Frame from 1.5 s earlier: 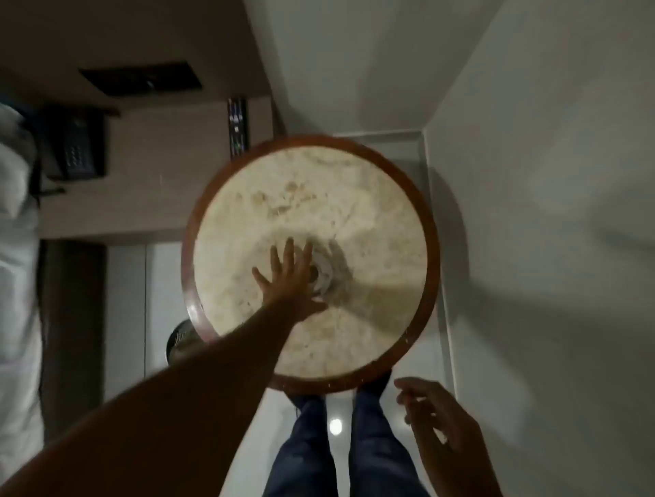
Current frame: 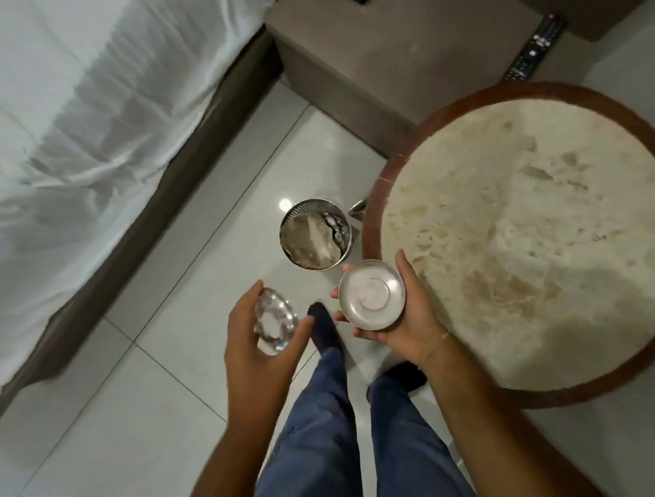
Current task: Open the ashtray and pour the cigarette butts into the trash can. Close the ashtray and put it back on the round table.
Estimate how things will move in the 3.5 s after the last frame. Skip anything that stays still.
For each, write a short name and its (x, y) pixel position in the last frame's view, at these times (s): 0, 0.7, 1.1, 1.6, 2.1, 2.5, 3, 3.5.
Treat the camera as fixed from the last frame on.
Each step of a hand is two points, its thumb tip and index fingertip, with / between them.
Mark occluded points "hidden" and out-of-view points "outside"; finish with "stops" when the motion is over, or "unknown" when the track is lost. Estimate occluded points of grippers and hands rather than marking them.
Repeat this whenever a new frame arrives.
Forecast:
steel ashtray lid with center hole: (274, 321) (203, 370) (203, 377) (215, 374) (259, 338) (391, 321) (520, 320) (537, 251)
round steel ashtray bowl: (372, 295) (305, 224) (305, 231) (294, 224) (354, 265) (404, 314) (513, 319) (522, 249)
left hand: (311, 324)/(265, 286) (227, 361)/(192, 347) (227, 368)/(195, 354) (236, 365)/(206, 346) (289, 342)/(255, 303) (421, 352)/(396, 276) (541, 360)/(533, 288) (543, 280)/(552, 226)
right hand: (399, 251)/(345, 272) (273, 237)/(296, 212) (272, 243)/(293, 214) (269, 248)/(284, 213) (359, 238)/(334, 250) (413, 287)/(384, 286) (560, 327)/(512, 312) (618, 362)/(573, 341)

